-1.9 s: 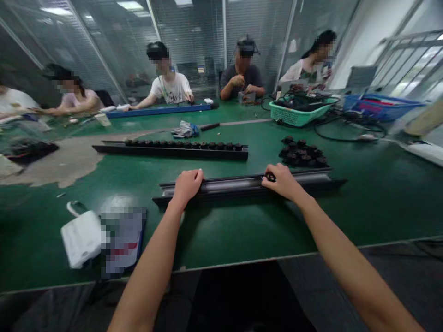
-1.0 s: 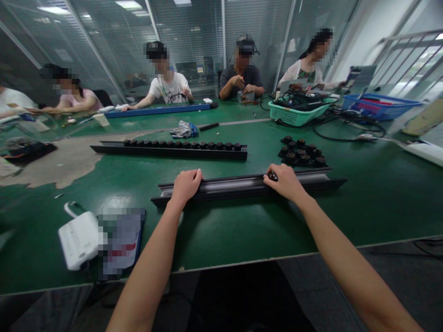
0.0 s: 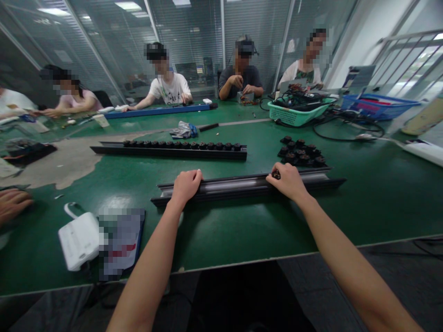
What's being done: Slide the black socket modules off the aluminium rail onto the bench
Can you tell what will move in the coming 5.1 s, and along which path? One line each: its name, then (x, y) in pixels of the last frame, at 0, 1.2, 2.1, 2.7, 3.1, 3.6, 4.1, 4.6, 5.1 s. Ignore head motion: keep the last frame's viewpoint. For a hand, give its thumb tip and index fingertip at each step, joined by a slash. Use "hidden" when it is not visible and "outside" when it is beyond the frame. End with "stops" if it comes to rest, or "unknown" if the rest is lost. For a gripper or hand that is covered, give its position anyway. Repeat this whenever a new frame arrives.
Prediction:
black socket module: (276, 174) (281, 172) (285, 171) (288, 170) (290, 169) (291, 170) (293, 171) (296, 171) (297, 170)
right hand: (269, 175)/(272, 176) (273, 173)/(277, 176) (276, 172)/(281, 175) (279, 171)/(284, 174) (281, 171)/(286, 173) (283, 170)/(289, 171) (283, 171)/(292, 172) (287, 170)/(297, 170) (290, 170)/(299, 168)

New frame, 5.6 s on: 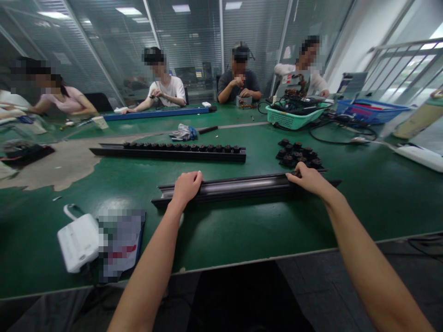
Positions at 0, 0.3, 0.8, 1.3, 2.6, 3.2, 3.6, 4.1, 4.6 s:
black socket module: (296, 173) (297, 174) (302, 174) (303, 174) (313, 173) (316, 172) (318, 172) (320, 172) (323, 172)
right hand: (287, 175)/(294, 174) (287, 176)/(295, 176) (292, 175)/(297, 174) (293, 174)/(298, 173) (303, 172)/(308, 172) (306, 172)/(311, 172) (308, 172)/(312, 172) (310, 172)/(317, 172) (314, 172)/(322, 172)

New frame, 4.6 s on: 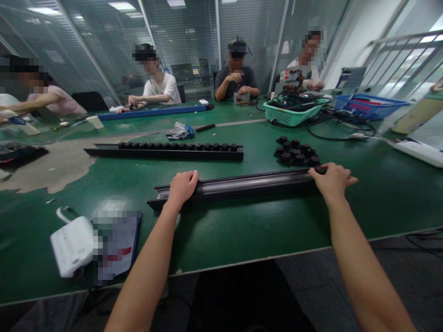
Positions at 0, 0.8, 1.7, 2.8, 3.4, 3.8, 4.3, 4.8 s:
black socket module: (321, 170) (334, 168) (359, 169) hidden (270, 159) stops
left hand: (197, 172)/(199, 182) (197, 172)/(199, 182) (197, 172)/(199, 182) (193, 169)/(200, 183) (185, 167)/(197, 180) (186, 168)/(197, 181) stops
right hand: (312, 170)/(320, 169) (326, 167)/(334, 167) (352, 166)/(361, 167) unknown

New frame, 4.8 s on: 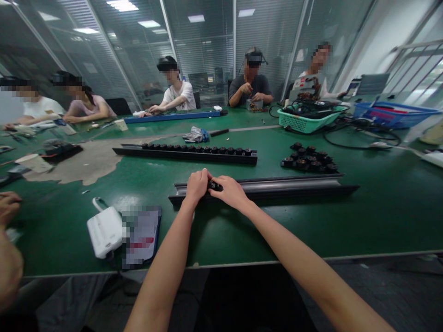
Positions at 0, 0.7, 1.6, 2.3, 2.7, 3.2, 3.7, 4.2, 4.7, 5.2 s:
black socket module: (215, 185) (216, 185) (217, 185) (228, 186) (228, 185) (230, 185) (232, 185) (234, 185) stops
left hand: (205, 170)/(211, 180) (207, 170)/(212, 182) (207, 170)/(213, 183) (210, 172)/(213, 183) (218, 175)/(214, 184) (219, 177)/(215, 185) (224, 179)/(220, 185) stops
right hand: (210, 190)/(210, 183) (212, 190)/(212, 184) (215, 190)/(216, 186) (226, 190)/(225, 182) (227, 189)/(226, 183) (228, 189)/(227, 183) (230, 189)/(230, 183) stops

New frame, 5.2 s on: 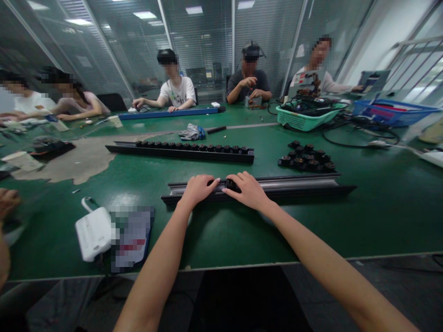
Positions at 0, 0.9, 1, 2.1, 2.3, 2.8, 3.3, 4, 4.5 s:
black socket module: (230, 184) (237, 183) (237, 183) (241, 182) (241, 182) (245, 181) (249, 180) stops
right hand: (225, 190)/(227, 181) (231, 186)/(233, 183) (232, 186)/(233, 183) (234, 184)/(238, 183) (235, 184)/(239, 183) (239, 181)/(244, 181) (241, 179)/(247, 180) (243, 185)/(247, 181) (243, 184)/(247, 181)

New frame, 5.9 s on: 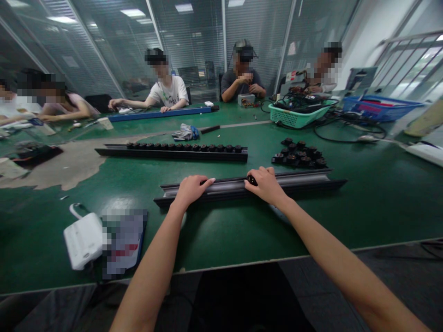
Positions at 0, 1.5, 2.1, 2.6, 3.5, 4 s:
black socket module: (252, 180) (262, 178) (266, 177) stops
right hand: (245, 181)/(248, 180) (255, 179)/(259, 178) (257, 179)/(262, 178) (259, 180)/(264, 177) (262, 182)/(262, 177) (263, 181)/(264, 176)

